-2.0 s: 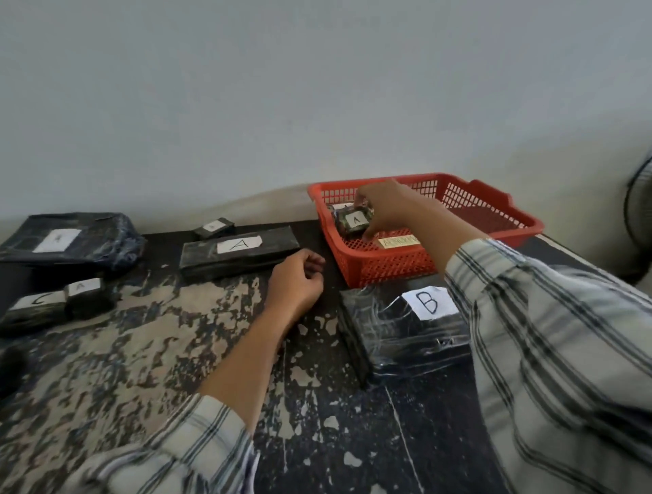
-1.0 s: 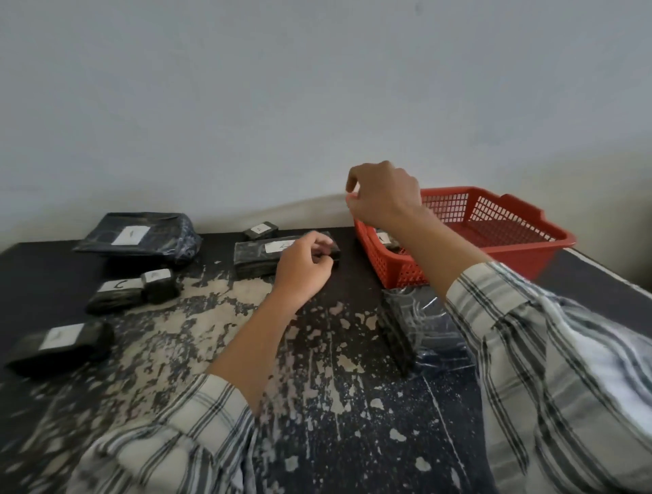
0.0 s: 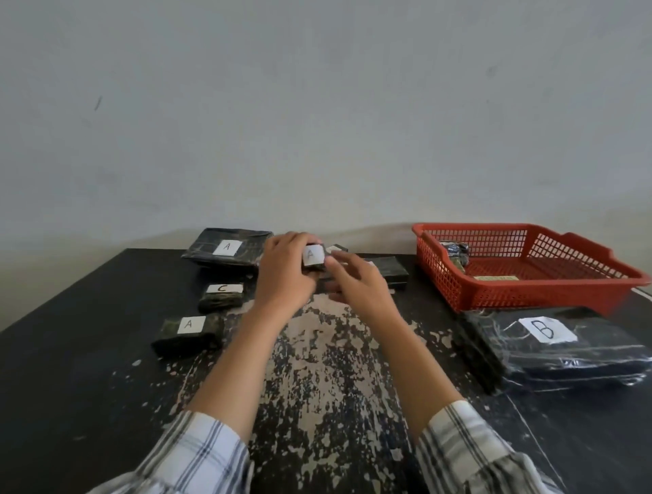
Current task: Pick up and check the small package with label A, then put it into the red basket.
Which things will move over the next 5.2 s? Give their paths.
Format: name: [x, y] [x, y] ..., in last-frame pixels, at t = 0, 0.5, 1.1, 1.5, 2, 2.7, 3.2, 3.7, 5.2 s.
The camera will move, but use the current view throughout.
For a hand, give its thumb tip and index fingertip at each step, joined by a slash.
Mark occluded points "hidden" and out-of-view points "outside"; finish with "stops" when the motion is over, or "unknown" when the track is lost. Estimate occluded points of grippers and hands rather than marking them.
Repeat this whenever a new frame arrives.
small black cube package labeled A: [314, 257] [363, 204] [367, 195] [368, 199] [373, 193] [373, 193] [376, 200] [370, 201] [374, 210]
left hand: [314, 266]/[316, 241] [365, 223]/[356, 185] [358, 197]/[353, 177] [357, 196]/[359, 189] [365, 200]/[371, 185] [372, 213]/[371, 175] [368, 203]/[372, 181] [361, 206]/[366, 184] [366, 214]/[370, 194]
right hand: [326, 261]/[330, 252] [367, 212]/[363, 199] [373, 200]/[366, 195] [378, 192]/[366, 199] [382, 193]/[372, 192] [378, 221]/[379, 178] [380, 219]/[384, 191] [384, 217]/[377, 188] [387, 203]/[383, 198]

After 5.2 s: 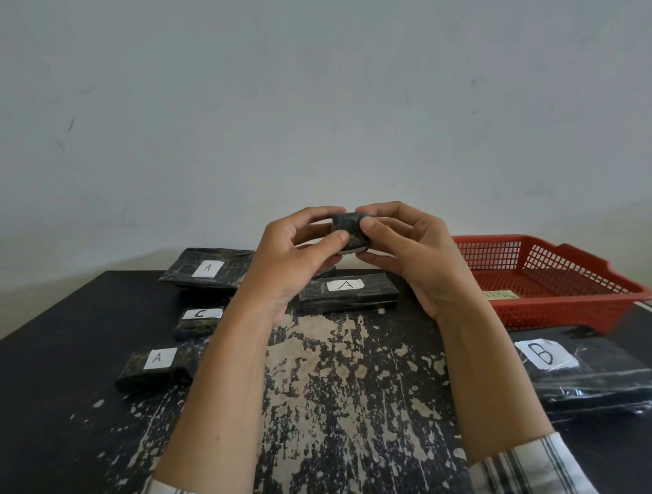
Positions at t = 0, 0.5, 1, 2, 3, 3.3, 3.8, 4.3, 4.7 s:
left hand: [343, 235]/[347, 213] [341, 230]/[339, 204] [345, 225]/[340, 206] [347, 240]/[343, 212] [350, 222]/[343, 213] [351, 228]/[346, 217] [347, 253]/[339, 219] [353, 253]/[340, 217] [345, 234]/[344, 213]
right hand: [365, 223]/[360, 218] [364, 221]/[362, 190] [355, 233]/[354, 206] [357, 234]/[356, 203] [360, 236]/[354, 215] [363, 229]/[355, 216] [351, 236]/[354, 197] [358, 226]/[354, 211] [358, 234]/[353, 209]

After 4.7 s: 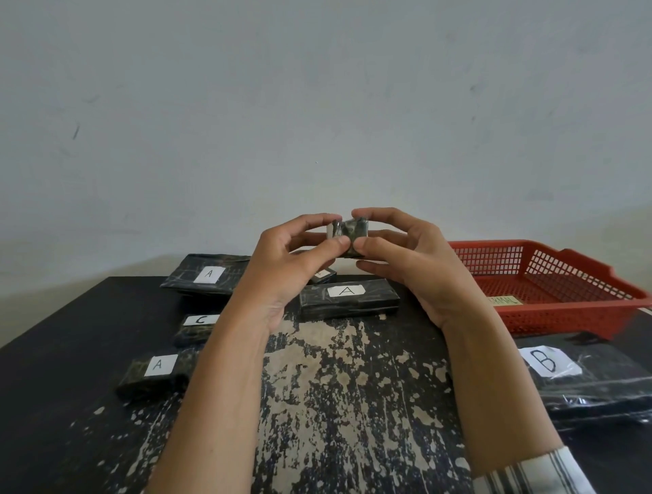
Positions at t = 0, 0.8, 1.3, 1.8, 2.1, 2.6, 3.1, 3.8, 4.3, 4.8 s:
small black cube package labeled A: [348, 236] [345, 237] [351, 236] [348, 242] [346, 238] [349, 242] [345, 245] [456, 249] [461, 295] [450, 299]
left hand: [345, 241]/[343, 220] [343, 250]/[340, 222] [361, 228]/[346, 219] [335, 219]/[342, 236] [340, 240]/[339, 224] [338, 232]/[339, 233] [330, 218]/[334, 244] [402, 285]/[409, 289] [424, 324]/[428, 322] [425, 322]/[429, 322]
right hand: [357, 241]/[353, 216] [356, 244]/[350, 216] [362, 255]/[357, 217] [364, 270]/[353, 224] [359, 238]/[353, 211] [360, 238]/[352, 224] [359, 223]/[346, 216] [460, 265]/[447, 235] [474, 303]/[454, 283] [468, 299]/[438, 291]

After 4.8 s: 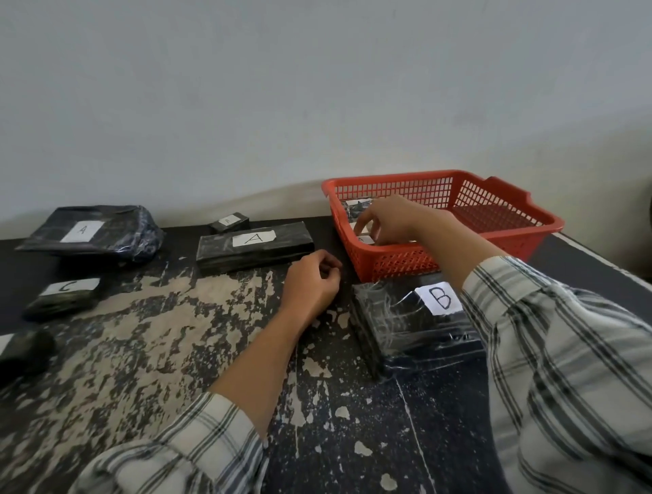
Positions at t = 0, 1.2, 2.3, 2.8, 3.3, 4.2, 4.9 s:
small black oblong package labeled A: [20, 356] [46, 340] [201, 164] [199, 155] [204, 154] [206, 150] [209, 155]
left hand: [336, 266]/[341, 265] [9, 373]/[22, 324] [136, 162]/[151, 139] [147, 150]/[144, 124] [147, 141]/[145, 122] [129, 134]/[162, 141] [103, 108]/[173, 147]
right hand: [384, 237]/[354, 232] [106, 334]/[106, 322] [202, 153]/[205, 136] [179, 152]/[199, 121] [201, 128]/[200, 117] [213, 115]/[209, 122] [183, 153]/[200, 106]

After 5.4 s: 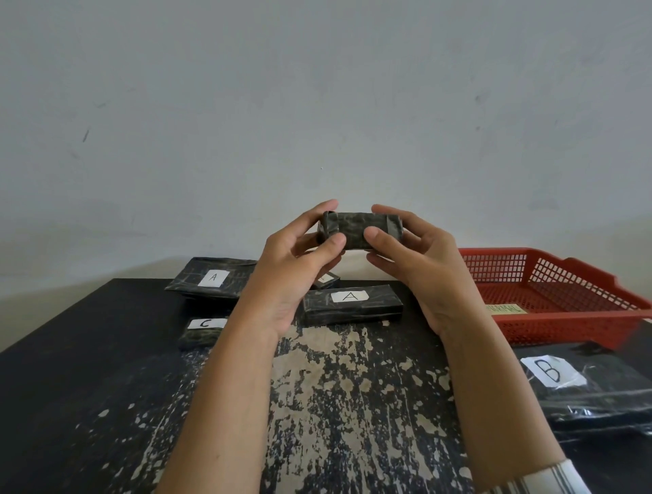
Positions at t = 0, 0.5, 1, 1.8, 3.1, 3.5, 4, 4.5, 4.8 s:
left hand: [342, 238]/[339, 205] [346, 230]/[345, 230] [351, 224]/[348, 234] [339, 222]/[338, 223] [349, 236]/[346, 234] [338, 237]/[340, 233] [333, 222]/[345, 231] [337, 232]/[338, 215] [350, 235]/[343, 216]
right hand: [367, 229]/[371, 210] [364, 235]/[370, 208] [381, 221]/[371, 226] [365, 249]/[369, 219] [385, 223]/[378, 221] [371, 237]/[369, 213] [373, 249]/[374, 215] [366, 230]/[366, 212] [368, 236]/[370, 219]

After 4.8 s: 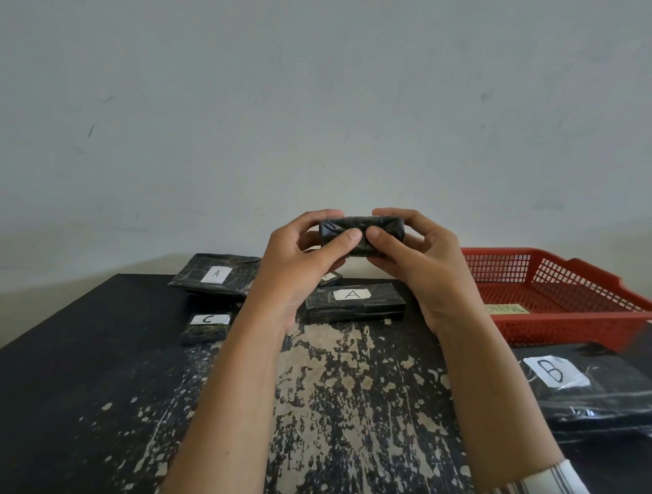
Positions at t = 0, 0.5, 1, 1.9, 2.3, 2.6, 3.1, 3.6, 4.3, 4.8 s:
small black oblong package labeled A: [362, 235] [351, 237] [354, 249] [357, 239] [358, 241] [356, 241] [359, 239] [360, 238] [358, 242] [370, 241]
left hand: [354, 232]/[347, 213] [343, 235]/[337, 219] [345, 203]/[351, 241] [359, 235]/[350, 230] [363, 245]/[348, 224] [365, 252]/[347, 222] [382, 261]/[345, 197] [366, 230]/[357, 247] [357, 223]/[353, 238] [390, 263]/[370, 241]
right hand: [372, 233]/[374, 216] [378, 230]/[370, 213] [363, 246]/[369, 197] [365, 232]/[352, 234] [369, 224]/[353, 231] [371, 225]/[355, 221] [361, 244]/[364, 216] [358, 265]/[357, 231] [363, 239]/[351, 249] [387, 215]/[364, 227]

